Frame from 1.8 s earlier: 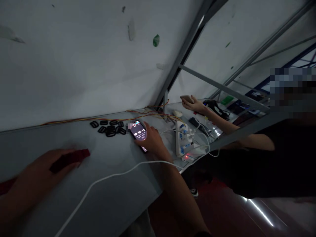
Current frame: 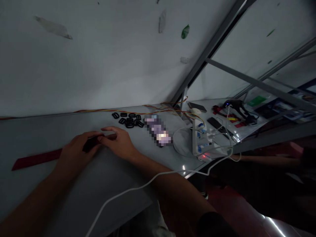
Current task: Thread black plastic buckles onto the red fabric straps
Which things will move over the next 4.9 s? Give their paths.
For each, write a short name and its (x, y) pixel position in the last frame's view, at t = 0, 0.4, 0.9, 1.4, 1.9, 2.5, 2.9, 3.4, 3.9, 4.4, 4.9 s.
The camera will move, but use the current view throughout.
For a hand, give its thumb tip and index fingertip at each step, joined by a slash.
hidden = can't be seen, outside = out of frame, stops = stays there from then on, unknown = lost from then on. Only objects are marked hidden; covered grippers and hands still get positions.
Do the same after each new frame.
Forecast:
red fabric strap: (67, 151) (68, 151) (82, 145) (93, 141) (90, 143) (75, 151) (74, 145) (76, 139) (71, 137) (66, 146) (70, 142)
left hand: (98, 142)/(99, 133) (99, 144)/(102, 135) (99, 143)/(99, 132) (98, 144)/(97, 134) (100, 144)/(101, 136) (99, 144)/(100, 139) (98, 143)/(100, 135) (97, 145)/(105, 136) (93, 140)/(95, 130) (92, 142)/(96, 134) (88, 140)/(97, 130)
right hand: (96, 139)/(98, 130) (94, 143)/(98, 131) (107, 134)/(109, 126) (115, 124)/(117, 123) (111, 127)/(114, 129) (105, 147)/(102, 138) (108, 143)/(103, 133) (111, 137)/(108, 127) (105, 135)/(103, 128) (105, 138)/(102, 128) (108, 138)/(104, 127)

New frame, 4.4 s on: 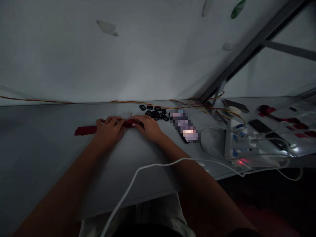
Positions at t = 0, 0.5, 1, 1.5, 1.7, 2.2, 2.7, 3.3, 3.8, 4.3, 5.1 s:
red fabric strap: (105, 128) (107, 125) (109, 127) (111, 133) (111, 136) (98, 151) (103, 132) (105, 135) (101, 138) (107, 137) (110, 141)
red fabric strap: hidden hidden hidden (118, 126) (117, 129) (105, 136) (111, 118) stops
red fabric strap: hidden hidden hidden hidden hidden hidden hidden (106, 128) (110, 128) (111, 123) (111, 123)
left hand: (122, 127)/(126, 122) (120, 126)/(127, 118) (125, 126)/(126, 123) (120, 132)/(127, 125) (124, 133)/(127, 129) (124, 130)/(128, 126) (123, 131)/(130, 130) (123, 136)/(129, 133) (119, 133)/(120, 137) (128, 138)/(130, 134) (129, 146)/(126, 137)
right hand: (133, 125)/(131, 117) (135, 126)/(132, 116) (133, 130)/(131, 119) (138, 121)/(135, 120) (138, 121)/(135, 119) (134, 123)/(133, 123) (133, 123)/(134, 125) (133, 129)/(130, 126) (134, 127)/(135, 127) (133, 139)/(131, 133) (135, 145)/(132, 139)

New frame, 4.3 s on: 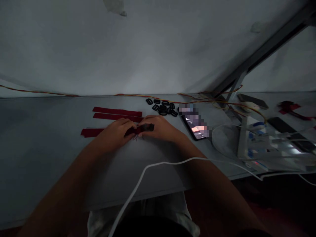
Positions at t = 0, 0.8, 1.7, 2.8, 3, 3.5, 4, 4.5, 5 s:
red fabric strap: (113, 132) (116, 136) (119, 144) (120, 139) (121, 139) (115, 134) (115, 132) (119, 130) (128, 152)
black plastic buckle: hidden hidden hidden (172, 110) (173, 107) (140, 121) (139, 122) (140, 124) (156, 156)
left hand: (134, 133)/(136, 129) (135, 141)/(132, 132) (137, 153)/(134, 142) (148, 143)/(150, 147) (150, 137)/(150, 139) (139, 121)/(138, 127) (136, 123)/(136, 127) (137, 127)/(129, 126) (149, 152)/(147, 153)
right hand: (139, 134)/(137, 128) (141, 140)/(138, 134) (145, 148)/(142, 147) (170, 111)/(167, 107) (173, 107)/(169, 102) (143, 121)/(141, 116) (140, 121)/(142, 121) (138, 123)/(141, 126) (163, 157)/(160, 154)

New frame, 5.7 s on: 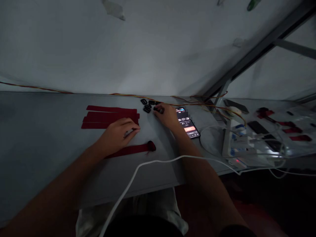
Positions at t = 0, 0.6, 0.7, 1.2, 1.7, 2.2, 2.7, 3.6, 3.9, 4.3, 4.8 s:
red fabric strap: (127, 151) (127, 151) (127, 151) (127, 151) (127, 151) (121, 152) (131, 141) (142, 129) (143, 130) (141, 131) (143, 136)
black plastic buckle: (152, 146) (152, 146) (152, 146) (152, 146) (152, 146) (152, 146) (158, 142) (168, 136) hidden hidden hidden
black plastic buckle: hidden (146, 113) (146, 113) (149, 116) (135, 119) (116, 107) (116, 110) (126, 123) (132, 121) (134, 127) (136, 129)
left hand: (138, 130)/(140, 130) (134, 126)/(136, 127) (134, 126)/(136, 127) (134, 126)/(135, 127) (133, 121)/(131, 115) (117, 108)/(115, 99) (118, 107)/(116, 103) (133, 124)/(133, 116) (135, 126)/(133, 116) (136, 128)/(136, 124) (140, 132)/(140, 127)
right hand: (154, 111)/(154, 107) (149, 114)/(146, 109) (147, 114)/(144, 108) (149, 118)/(148, 115) (132, 125)/(137, 124) (110, 156)/(112, 148) (126, 149)/(122, 145) (127, 130)/(131, 119) (133, 120)/(136, 120) (133, 128)/(142, 122) (132, 134)/(140, 128)

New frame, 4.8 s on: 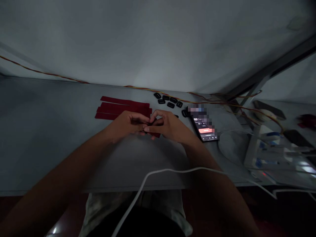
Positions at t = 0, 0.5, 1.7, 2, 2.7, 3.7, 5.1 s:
red fabric strap: (155, 132) (149, 120) (155, 124) (145, 129) (144, 126) (151, 116) (147, 117)
black plastic buckle: (148, 124) (150, 120) (149, 124) (150, 114) (151, 117) (147, 114) (148, 115)
left hand: (153, 127)/(152, 122) (139, 119)/(135, 113) (154, 129)/(152, 121) (153, 119)/(147, 113) (150, 121)/(151, 118) (150, 119)/(144, 108) (142, 115)/(151, 111)
right hand: (144, 129)/(152, 123) (142, 127)/(143, 116) (157, 121)/(158, 121) (151, 119)/(154, 121) (153, 117)/(155, 112) (155, 106)/(157, 108) (148, 113)/(150, 118)

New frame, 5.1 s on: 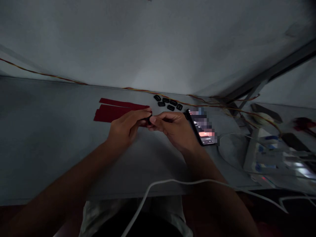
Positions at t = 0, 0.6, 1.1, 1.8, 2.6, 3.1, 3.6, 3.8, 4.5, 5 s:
red fabric strap: (147, 121) (143, 118) (144, 125) (140, 116) (127, 143) (121, 148) (117, 148) (116, 152) (121, 162) (121, 162)
red fabric strap: (111, 118) (111, 118) (111, 118) (111, 118) (111, 118) (111, 118) (111, 118) (111, 118) (121, 121) (118, 126)
black plastic buckle: hidden hidden hidden hidden (142, 143) (144, 143) (144, 145) (143, 146) (141, 164) (141, 164)
black plastic buckle: (149, 120) (149, 116) (148, 122) (147, 112) (132, 143) (136, 145) (136, 146) (135, 147) (133, 162) (133, 162)
black plastic buckle: hidden hidden hidden (175, 120) (175, 120) (175, 120) (175, 120) (175, 120) (170, 122) (155, 123)
left hand: (143, 120)/(152, 115) (146, 118)/(150, 112) (150, 121)/(153, 115) (144, 118)/(146, 110) (118, 151)/(131, 146) (132, 153)/(136, 144) (130, 150)/(134, 148) (129, 154)/(135, 148) (144, 127)/(144, 125) (143, 131)/(142, 130)
right hand: (149, 118)/(151, 122) (148, 118)/(153, 119) (153, 118)/(152, 122) (150, 113)/(144, 116) (132, 149)/(127, 147) (134, 153)/(127, 144) (133, 158)/(128, 144) (135, 160)/(129, 150) (166, 124)/(169, 124) (153, 125)/(154, 116)

